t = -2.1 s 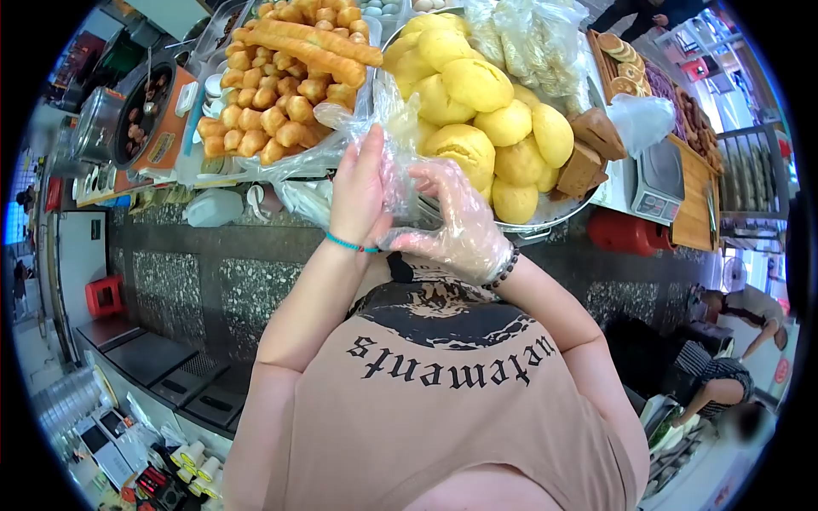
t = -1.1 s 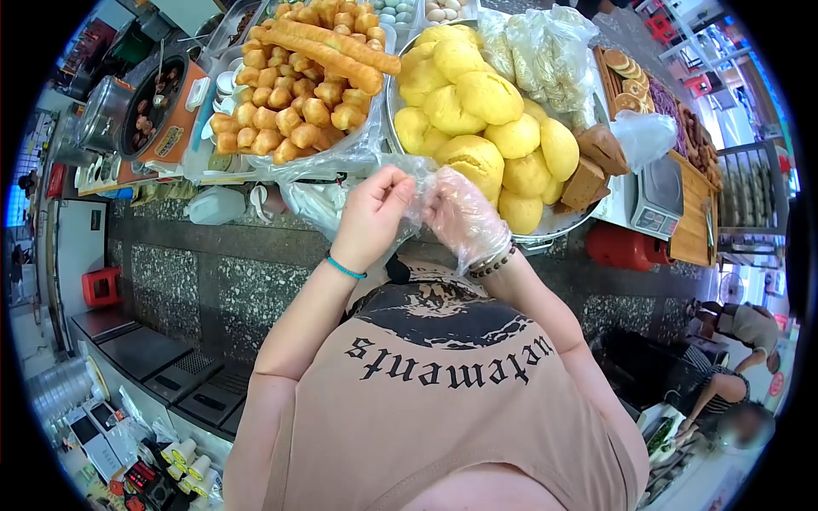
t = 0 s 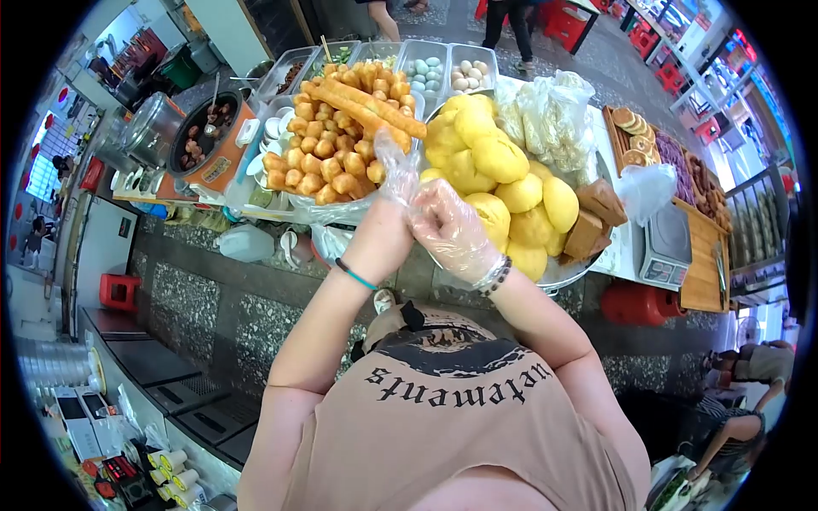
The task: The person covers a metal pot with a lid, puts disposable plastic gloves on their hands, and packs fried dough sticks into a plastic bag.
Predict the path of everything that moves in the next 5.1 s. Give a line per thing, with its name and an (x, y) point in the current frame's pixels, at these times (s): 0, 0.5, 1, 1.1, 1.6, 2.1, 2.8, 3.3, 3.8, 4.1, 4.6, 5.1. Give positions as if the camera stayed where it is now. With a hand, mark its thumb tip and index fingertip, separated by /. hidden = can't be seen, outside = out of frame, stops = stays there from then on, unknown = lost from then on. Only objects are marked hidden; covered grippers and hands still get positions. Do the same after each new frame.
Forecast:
left hand: (415, 215)/(424, 194) (393, 132)/(410, 117) (360, 74)/(412, 71) (369, 65)/(402, 65) (376, 67)/(387, 76) (321, 136)/(320, 133) (204, 214)/(210, 198) (117, 274)/(141, 223) (193, 232)/(190, 224) (238, 242)/(239, 240) (295, 305)/(299, 304) (339, 327)/(343, 321)
right hand: (418, 219)/(422, 205) (407, 178)/(413, 177) (391, 173)/(397, 173) (393, 171)/(399, 171) (394, 164)/(398, 146) (347, 204)/(345, 211) (195, 277)/(184, 275) (193, 297)/(203, 290) (195, 291)/(197, 283) (210, 302)/(214, 296) (268, 330)/(269, 323) (309, 325)/(313, 325)

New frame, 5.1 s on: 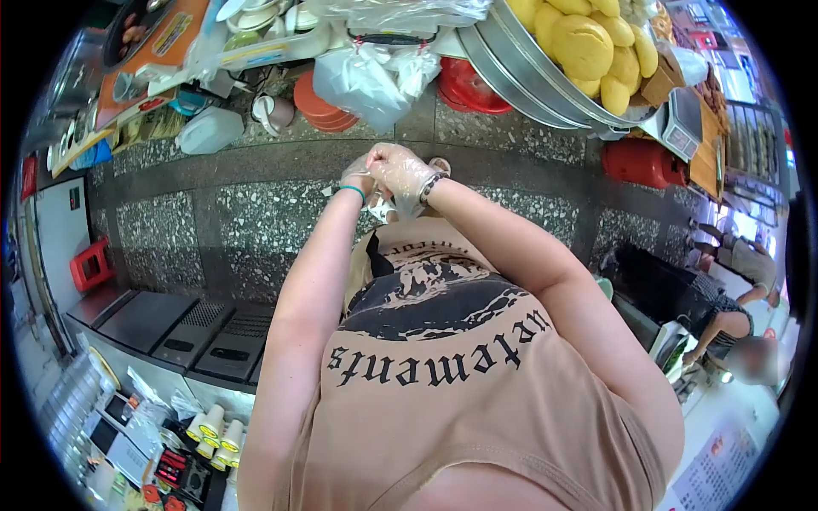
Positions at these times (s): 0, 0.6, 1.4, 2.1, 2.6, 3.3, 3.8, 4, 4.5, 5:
clear plastic bag: hidden hidden hidden (457, 166) (497, 126) (450, 99) (465, 164) (448, 150) (500, 116) (611, 32)
left hand: (386, 172)/(387, 165) (426, 106)/(415, 106) (436, 111)/(399, 96) (449, 154)/(453, 150) (421, 82)/(403, 63) (408, 132)/(412, 134) (455, 125)/(441, 122) (446, 63)/(441, 76) (498, 77)/(488, 86) (626, 52)/(619, 39)
right hand: (368, 171)/(370, 171) (443, 129)/(443, 127) (457, 108)/(454, 106) (468, 98)/(497, 80) (486, 89)/(487, 86) (437, 112)/(443, 103) (462, 109)/(458, 118) (444, 125)/(441, 132) (519, 99)/(508, 89) (607, 31)/(605, 28)

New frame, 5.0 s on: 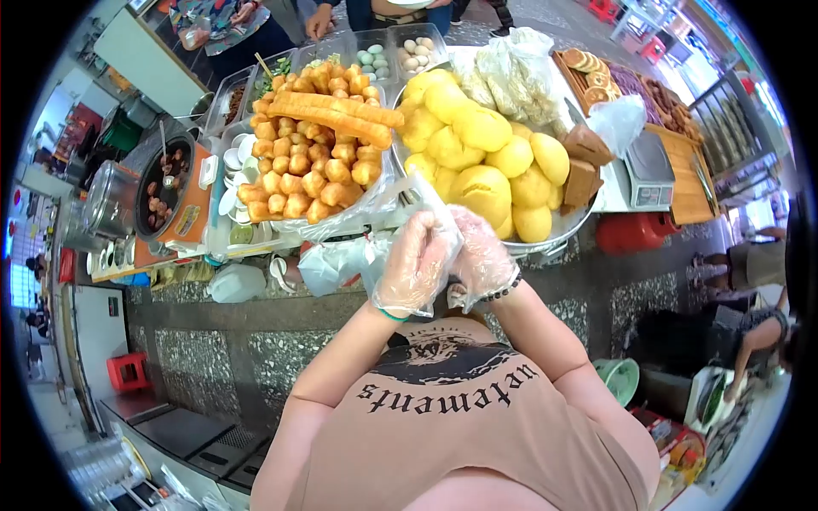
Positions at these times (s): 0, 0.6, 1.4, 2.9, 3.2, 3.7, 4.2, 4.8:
clear plastic bag: (437, 224) (464, 163) (472, 175) (454, 157) (446, 162) (365, 145) (240, 208) (209, 280)
left hand: (447, 242)/(443, 228) (452, 160)/(451, 168) (429, 164)/(424, 160) (460, 176)/(447, 177) (383, 170)/(377, 176) (321, 165)/(302, 140) (305, 290)/(285, 269) (192, 296)/(179, 282)
right hand: (439, 219)/(437, 219) (491, 140)/(476, 138) (485, 137)/(482, 135) (450, 156)/(431, 157) (498, 119)/(488, 122) (419, 94)/(401, 59) (220, 251)/(213, 180) (208, 335)/(193, 323)

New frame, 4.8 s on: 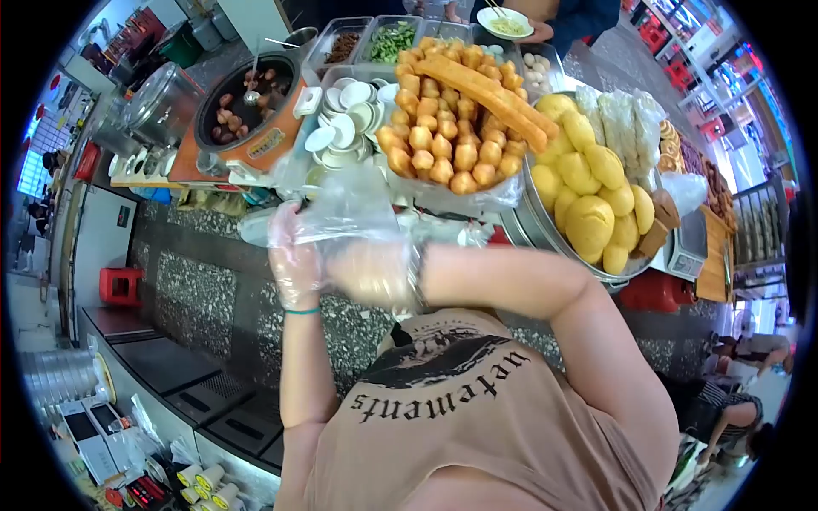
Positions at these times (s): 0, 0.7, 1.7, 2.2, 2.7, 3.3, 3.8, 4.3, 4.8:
clear plastic bag: (348, 215) (327, 136) (433, 56) (403, 71) (391, 90) (376, 83) (377, 89) (392, 66) (396, 68)
fried dough stick: (486, 93) (486, 93) (484, 118) (409, 85) (416, 101) (407, 97) (412, 99) (428, 92) (425, 95)
fried dough stick: hidden hidden hidden hidden hidden (479, 105) (478, 83) (534, 45) (495, 47)
left hand: (304, 226)/(291, 205) (350, 184)/(341, 161) (486, 109)/(500, 86) (455, 99)/(454, 84) (387, 82)/(377, 71) (374, 60)/(372, 73) (373, 77)/(369, 75) (405, 58)/(409, 45) (406, 81)/(421, 54)
right hand: (334, 281)/(315, 261) (409, 150)/(397, 98) (512, 132)/(488, 124) (460, 96)/(446, 93) (477, 108)/(480, 75) (477, 108)/(471, 87) (487, 69)/(481, 61) (631, 42)/(633, 26) (555, 40)/(553, 29)

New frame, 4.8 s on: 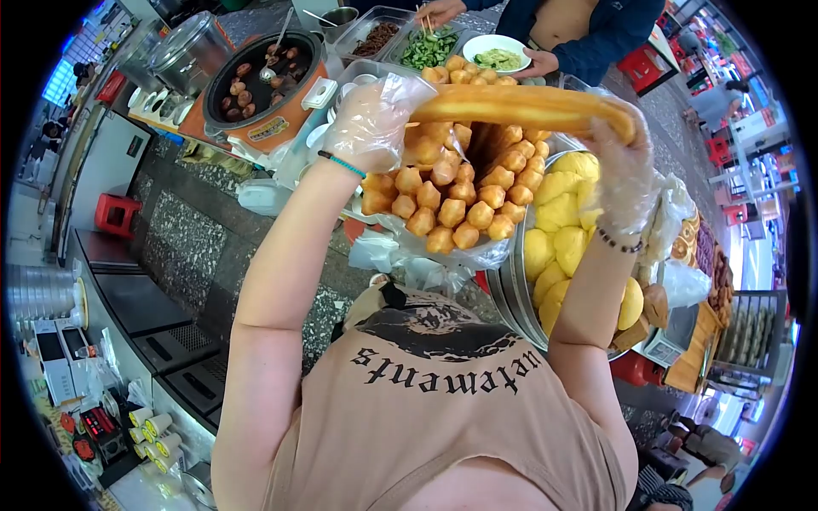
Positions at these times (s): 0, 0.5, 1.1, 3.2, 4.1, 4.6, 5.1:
clear plastic bag: (394, 105) (427, 99) (421, 124) (471, 124) (450, 153) (441, 147) (461, 151)
fried dough stick: (422, 141) (426, 151) (432, 164) hidden hidden hidden hidden
fried dough stick: (518, 107) (450, 137) (446, 130) hidden hidden hidden hidden
fried dough stick: hidden hidden (510, 106) (595, 239) (612, 216) (593, 216) (612, 203)
left hand: (402, 122)/(426, 93) (451, 131)/(470, 92) (418, 110)/(438, 88) (551, 120)/(550, 111) (548, 202)/(579, 169) (536, 211)/(571, 161) (571, 201)/(590, 177)
right hand: (595, 120)/(598, 104) (439, 148)/(459, 109) (507, 136)/(523, 101) (684, 305)/(719, 289) (684, 263)/(699, 253) (680, 257)/(689, 250) (695, 252)/(696, 249)

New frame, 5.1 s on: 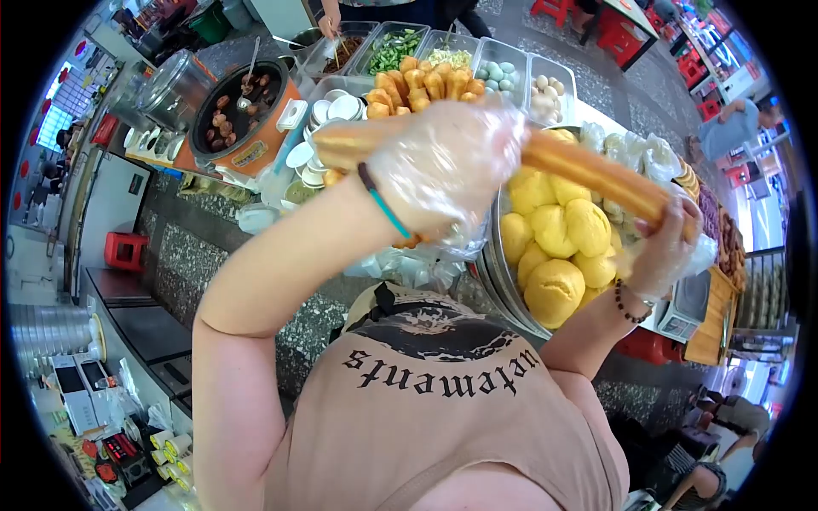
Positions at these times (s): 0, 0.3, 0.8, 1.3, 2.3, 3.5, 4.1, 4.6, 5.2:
clear plastic bag: (371, 141) (363, 146) (362, 141) (383, 129) (256, 132) (409, 166) (351, 149) (341, 148) (363, 158)
fried dough stick: hidden (358, 161) (359, 159) (398, 148) (241, 141) (409, 172) (343, 160) (327, 161) (311, 164)
fried dough stick: hidden hidden hidden (397, 112) (235, 110) (424, 152) (346, 139) (332, 140) (319, 144)
fried dough stick: (569, 166) (560, 165) (408, 131) (419, 131) (279, 111) (451, 134) (355, 122) (341, 124) (327, 126)
fried dough stick: hidden hidden hidden hidden (415, 148) (586, 222) (560, 192) (549, 178) (535, 178)
left hand: (496, 165)/(513, 136) (503, 158)/(500, 143) (497, 150)/(495, 132) (391, 85)/(400, 71) (187, 79)/(206, 68) (522, 116)/(507, 117) (457, 151)/(441, 144) (451, 144)/(435, 142) (424, 136)/(420, 139)
right hand: (674, 201)/(676, 199) (667, 200)/(676, 196) (541, 184)/(562, 145) (451, 119)/(437, 105) (418, 144)/(415, 127) (680, 275)/(689, 253) (620, 240)/(632, 225) (615, 233)/(626, 216) (602, 229)/(615, 212)

